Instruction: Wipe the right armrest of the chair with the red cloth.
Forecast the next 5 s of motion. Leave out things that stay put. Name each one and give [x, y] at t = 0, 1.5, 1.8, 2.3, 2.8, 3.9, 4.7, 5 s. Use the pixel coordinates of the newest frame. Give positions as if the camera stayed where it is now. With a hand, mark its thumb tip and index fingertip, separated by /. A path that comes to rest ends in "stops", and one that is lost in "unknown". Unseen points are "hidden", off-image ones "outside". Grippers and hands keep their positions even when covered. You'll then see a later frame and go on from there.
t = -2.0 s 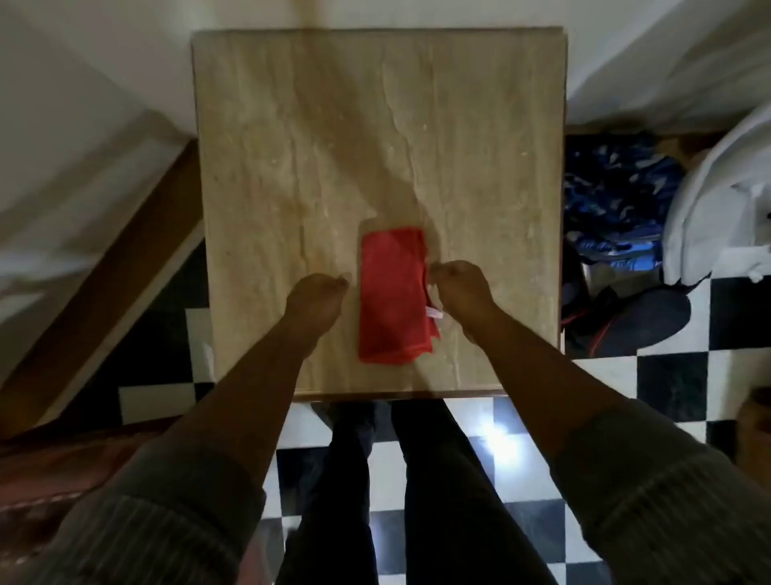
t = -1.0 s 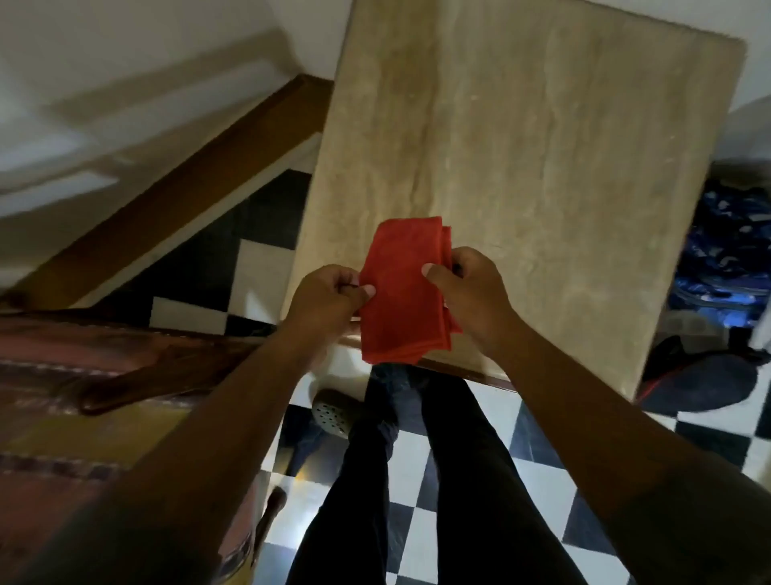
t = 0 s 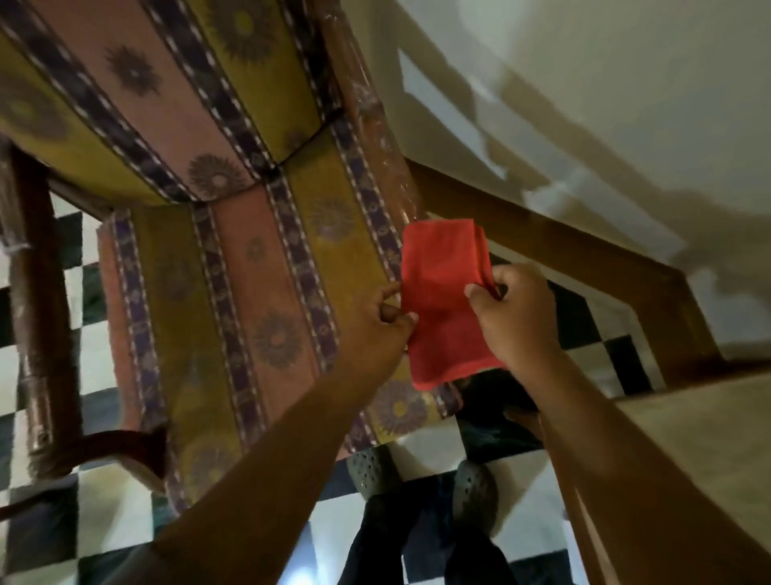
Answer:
red cloth: [447, 303] [411, 248] [412, 248] [392, 206] [391, 191] [349, 80] [352, 90] [347, 77]
left hand: [413, 313]/[411, 282] [368, 297]/[331, 259] [370, 299]/[333, 261] [366, 290]/[339, 233] [332, 253]/[314, 200] [335, 259]/[319, 217] stops
right hand: [468, 280]/[473, 282] [382, 234]/[393, 177] [395, 235]/[410, 186] [373, 181]/[400, 136] [368, 183]/[362, 137] [318, 68]/[320, 19] [327, 68]/[330, 21] [323, 62]/[317, 11]

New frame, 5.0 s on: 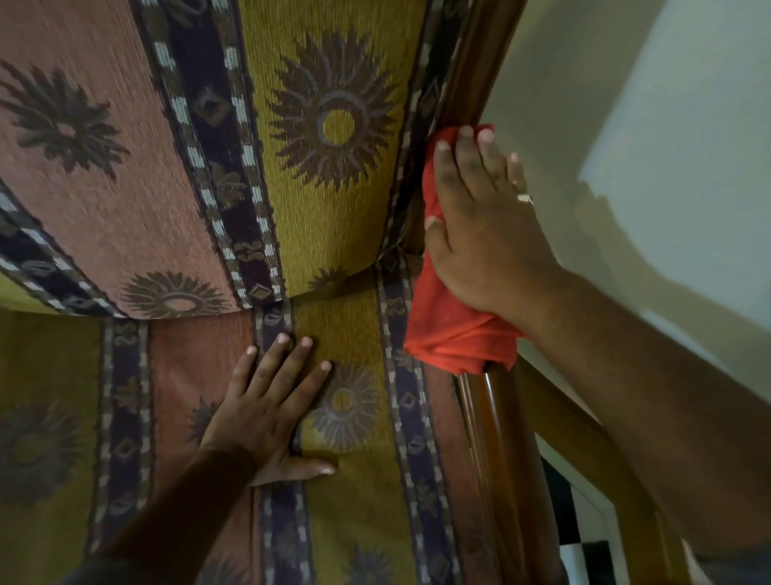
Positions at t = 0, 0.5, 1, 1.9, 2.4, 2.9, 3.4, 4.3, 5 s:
red cloth: [461, 251] [475, 268] [474, 290] [493, 396] [508, 473] [491, 365] [478, 329] [475, 345] [498, 419]
left hand: [335, 468]/[319, 370] [334, 467]/[319, 366] [333, 464]/[321, 362] [332, 465]/[318, 359] [340, 466]/[319, 361] [341, 468]/[316, 364] [341, 471]/[316, 369] [333, 465]/[310, 364] [359, 492]/[334, 383]
right hand: [432, 214]/[446, 139] [426, 244]/[446, 164] [415, 269]/[443, 182] [446, 355]/[466, 279] [470, 425]/[494, 345] [454, 309]/[490, 238] [446, 271]/[472, 209] [431, 296]/[455, 218] [452, 376]/[477, 297]

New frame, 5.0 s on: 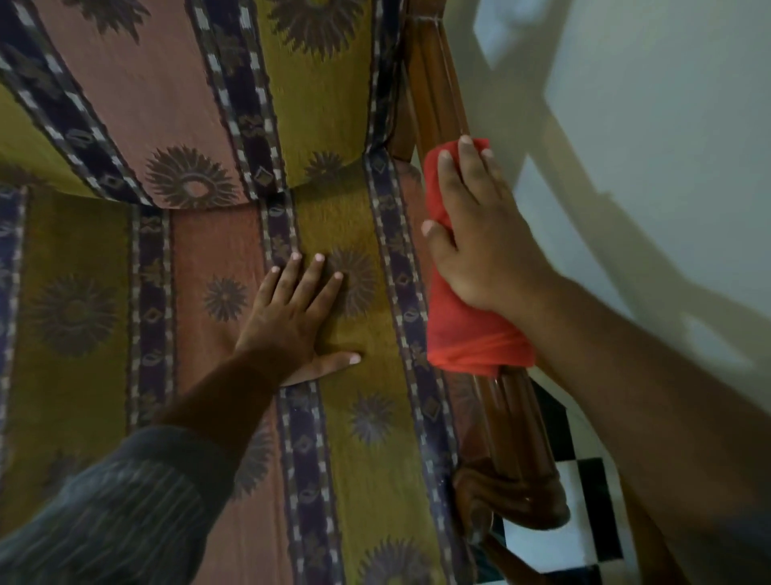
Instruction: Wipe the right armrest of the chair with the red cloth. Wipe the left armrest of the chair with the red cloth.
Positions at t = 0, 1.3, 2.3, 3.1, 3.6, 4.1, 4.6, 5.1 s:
red cloth: [472, 258] [504, 379] [518, 411] outside outside outside outside outside
left hand: [359, 353]/[334, 270] [365, 389]/[342, 294] [488, 394]/[476, 422] outside outside outside outside outside
right hand: [430, 220]/[449, 150] [475, 350]/[495, 268] [543, 366]/[552, 380] outside outside [63, 477]/[81, 399] stops

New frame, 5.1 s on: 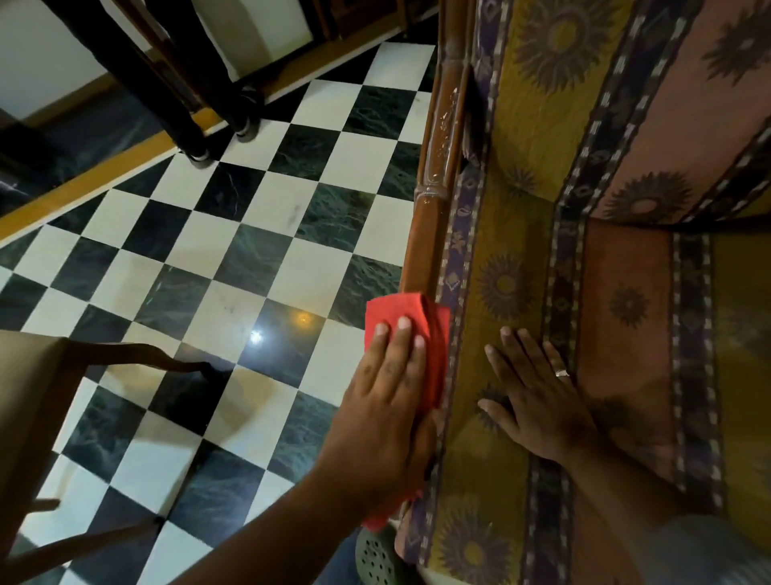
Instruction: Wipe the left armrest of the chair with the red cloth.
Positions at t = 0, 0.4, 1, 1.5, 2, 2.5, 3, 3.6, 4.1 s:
red cloth: [400, 408] [414, 349] [414, 353] [427, 276] [428, 265] [431, 249] [447, 177] [450, 144] [450, 135]
left hand: [438, 407]/[418, 334] [471, 349]/[446, 269] [471, 371]/[459, 287] [482, 271]/[434, 198] [485, 263]/[461, 183] [467, 245]/[448, 179] [474, 150]/[441, 96] [478, 115]/[439, 65] [492, 130]/[466, 52]
right hand: [484, 400]/[495, 345] [482, 400]/[495, 346] [483, 400]/[495, 346] [483, 400]/[494, 346] [483, 400]/[496, 347] [480, 356]/[496, 292] [473, 331]/[496, 272] stops

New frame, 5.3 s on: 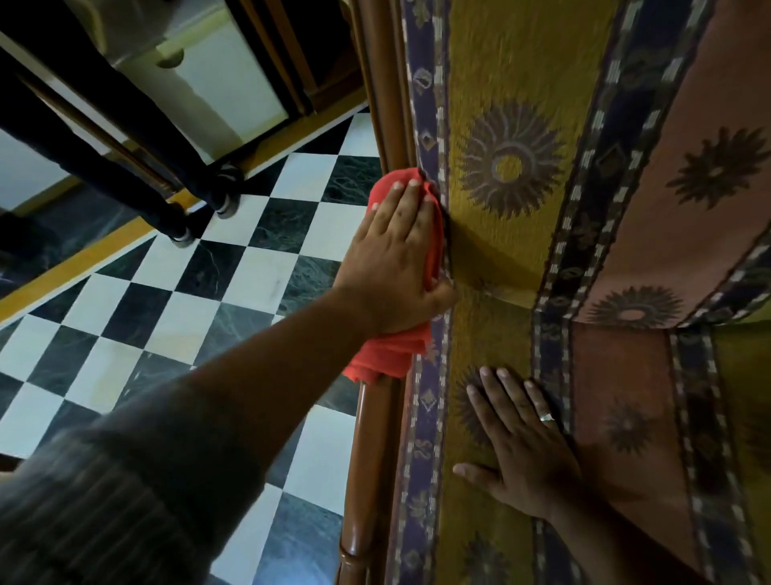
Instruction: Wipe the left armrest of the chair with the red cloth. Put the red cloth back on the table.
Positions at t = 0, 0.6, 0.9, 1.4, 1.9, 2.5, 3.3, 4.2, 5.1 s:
red cloth: [398, 275] [392, 317] [395, 305] [396, 308] [384, 399] [363, 534] outside outside hidden
left hand: [450, 280]/[425, 194] [443, 319]/[419, 233] [449, 317]/[415, 228] [438, 299]/[422, 225] [462, 413]/[405, 306] [460, 549]/[388, 417] outside/[361, 529] outside unknown
right hand: [456, 467]/[474, 386] [456, 466]/[474, 387] [455, 467]/[475, 387] [455, 467]/[475, 388] [456, 468]/[478, 392] [458, 478]/[486, 405] [448, 570]/[467, 525] outside unknown

